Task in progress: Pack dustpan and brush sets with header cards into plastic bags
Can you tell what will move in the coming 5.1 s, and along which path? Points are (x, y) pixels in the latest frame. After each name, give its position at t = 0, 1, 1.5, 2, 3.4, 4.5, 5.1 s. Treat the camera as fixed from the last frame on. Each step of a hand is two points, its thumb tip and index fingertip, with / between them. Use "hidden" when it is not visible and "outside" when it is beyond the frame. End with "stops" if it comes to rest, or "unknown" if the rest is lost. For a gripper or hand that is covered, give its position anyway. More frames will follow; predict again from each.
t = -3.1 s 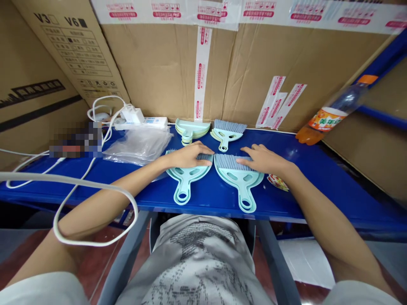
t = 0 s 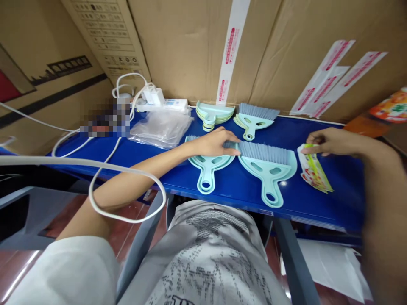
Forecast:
yellow header card: (313, 167) (264, 165) (270, 154) stops
yellow header card: hidden hidden (321, 179) (321, 179) (314, 168) (311, 157) (273, 185)
left hand: (239, 156)/(242, 145) (248, 147)/(250, 137) (239, 140)/(241, 141) (236, 139)/(240, 141) (233, 136)/(238, 139) (233, 129)/(232, 132) (256, 154)/(258, 129)
right hand: (299, 121)/(302, 127) (252, 158)/(248, 125) (268, 152)/(265, 146) (265, 154)/(258, 150) (302, 148)/(308, 141) (299, 130)/(302, 132) (250, 152)/(249, 124)

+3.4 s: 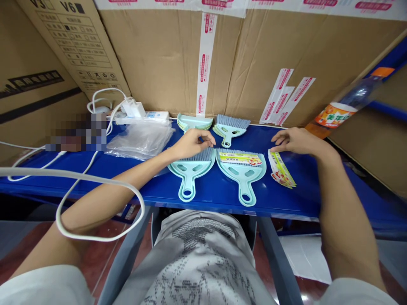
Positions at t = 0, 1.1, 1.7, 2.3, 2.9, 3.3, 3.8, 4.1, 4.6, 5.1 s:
yellow header card: (280, 167) (274, 157) (241, 184) (221, 126) (220, 122) (218, 127) (202, 150) (197, 153) (191, 154) (189, 154)
left hand: (210, 144)/(214, 146) (209, 138)/(209, 140) (227, 158)/(229, 137) (203, 118)/(202, 113) (201, 118)/(199, 109) (200, 128)/(200, 122) (209, 133)/(209, 135) (203, 147)/(203, 146) (198, 152)/(200, 149) (199, 152)/(199, 149)
right hand: (269, 151)/(273, 144) (262, 136)/(266, 137) (221, 158)/(220, 133) (233, 139)/(236, 126) (236, 127)/(246, 114) (232, 131)/(235, 129) (214, 151)/(214, 148) (212, 153)/(209, 148) (215, 149)/(212, 144) (257, 131)/(261, 133)

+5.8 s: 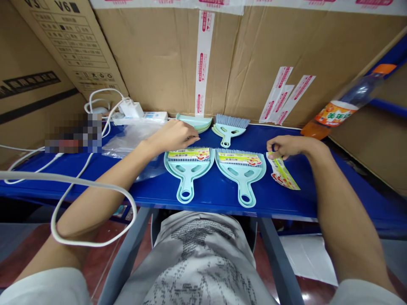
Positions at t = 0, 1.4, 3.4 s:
left hand: (197, 138)/(194, 141) (195, 133)/(188, 122) (188, 118)/(184, 119)
right hand: (265, 160)/(271, 154) (234, 130)/(233, 124) (256, 114)/(249, 115)

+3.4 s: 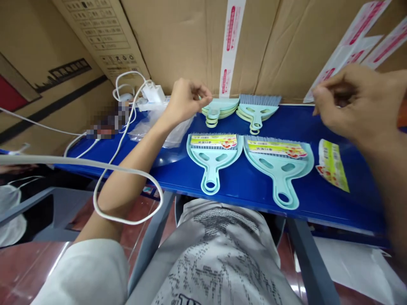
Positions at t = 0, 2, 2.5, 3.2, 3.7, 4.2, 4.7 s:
mint dustpan and brush set: (214, 156) (203, 158) (224, 113) (242, 97) (252, 115) (245, 118) (247, 112)
yellow header card: (214, 141) (201, 142) (223, 93) (243, 80) (263, 111) (262, 116) (268, 110)
left hand: (208, 98)/(204, 100) (214, 93)/(205, 109) (189, 55)/(199, 83) (231, 100)/(227, 98) (235, 108)/(235, 115) (233, 121)/(239, 111) (225, 97)/(228, 105)
right hand: (309, 84)/(292, 88) (207, 202)/(200, 188) (224, 162)/(210, 154) (222, 138)/(214, 126) (260, 108)/(258, 92) (253, 116)/(251, 102) (257, 113)/(253, 96)

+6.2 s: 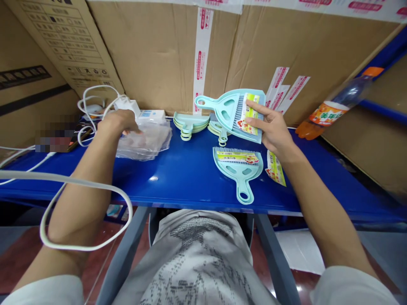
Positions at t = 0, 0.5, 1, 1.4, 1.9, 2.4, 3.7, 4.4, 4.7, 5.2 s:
mint dustpan and brush set: (234, 113) (221, 122) (222, 123) (215, 126) (217, 126) (223, 116) (217, 121) (218, 118) (219, 120) (215, 124)
yellow header card: (250, 114) (237, 122) (237, 124) (229, 129) (226, 132) (237, 123) (234, 126) (235, 118) (235, 123) (231, 129)
clear plastic bag: (141, 137) (146, 131) (172, 103) (185, 100) (193, 102) (197, 103) (202, 114) (216, 117) (216, 121) (214, 124)
left hand: (149, 135)/(131, 127) (162, 131)/(159, 129) (173, 114)/(177, 115) (181, 113)/(185, 111) (204, 131)/(214, 124) (173, 90)/(171, 87) (185, 102)/(186, 103) (184, 112)/(183, 111) (186, 112)/(186, 111) (185, 112)/(186, 114)
right hand: (241, 121)/(242, 101) (230, 130)/(228, 108) (226, 133)/(228, 108) (222, 139)/(223, 110) (217, 140)/(222, 112) (229, 128)/(234, 101) (226, 132)/(227, 108) (249, 113)/(249, 114) (240, 118)/(237, 122) (248, 108)/(238, 119)

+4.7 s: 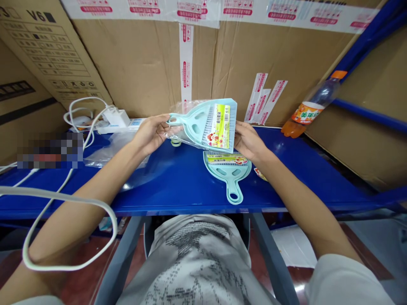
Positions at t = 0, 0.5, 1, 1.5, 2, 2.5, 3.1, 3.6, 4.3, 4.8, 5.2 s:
mint dustpan and brush set: (206, 125) (203, 128) (199, 130) (199, 131) (201, 132) (200, 134) (197, 132) (200, 127) (204, 128) (235, 116) (265, 119)
yellow header card: (221, 126) (218, 133) (211, 127) (210, 131) (206, 135) (213, 137) (209, 135) (211, 129) (217, 131) (250, 118) (271, 113)
clear plastic bag: (200, 126) (198, 129) (204, 134) (205, 136) (203, 137) (202, 139) (201, 137) (208, 131) (215, 131) (241, 117) (268, 119)
left hand: (174, 119)/(173, 118) (173, 118)/(174, 120) (167, 118)/(170, 120) (167, 116)/(169, 117) (168, 115)/(171, 116) (169, 117)/(172, 118) (168, 117)/(170, 118) (167, 116)/(168, 116) (171, 116)/(174, 116) (179, 123)/(185, 124) (181, 129)/(183, 128)
right hand: (224, 122)/(223, 125) (231, 112)/(224, 123) (233, 116)/(230, 119) (220, 126)/(223, 123) (212, 133)/(216, 123) (213, 135)/(208, 122) (216, 128)/(218, 122) (231, 121)/(239, 104) (226, 122)/(229, 123) (252, 104)/(256, 109) (260, 99)/(262, 104)

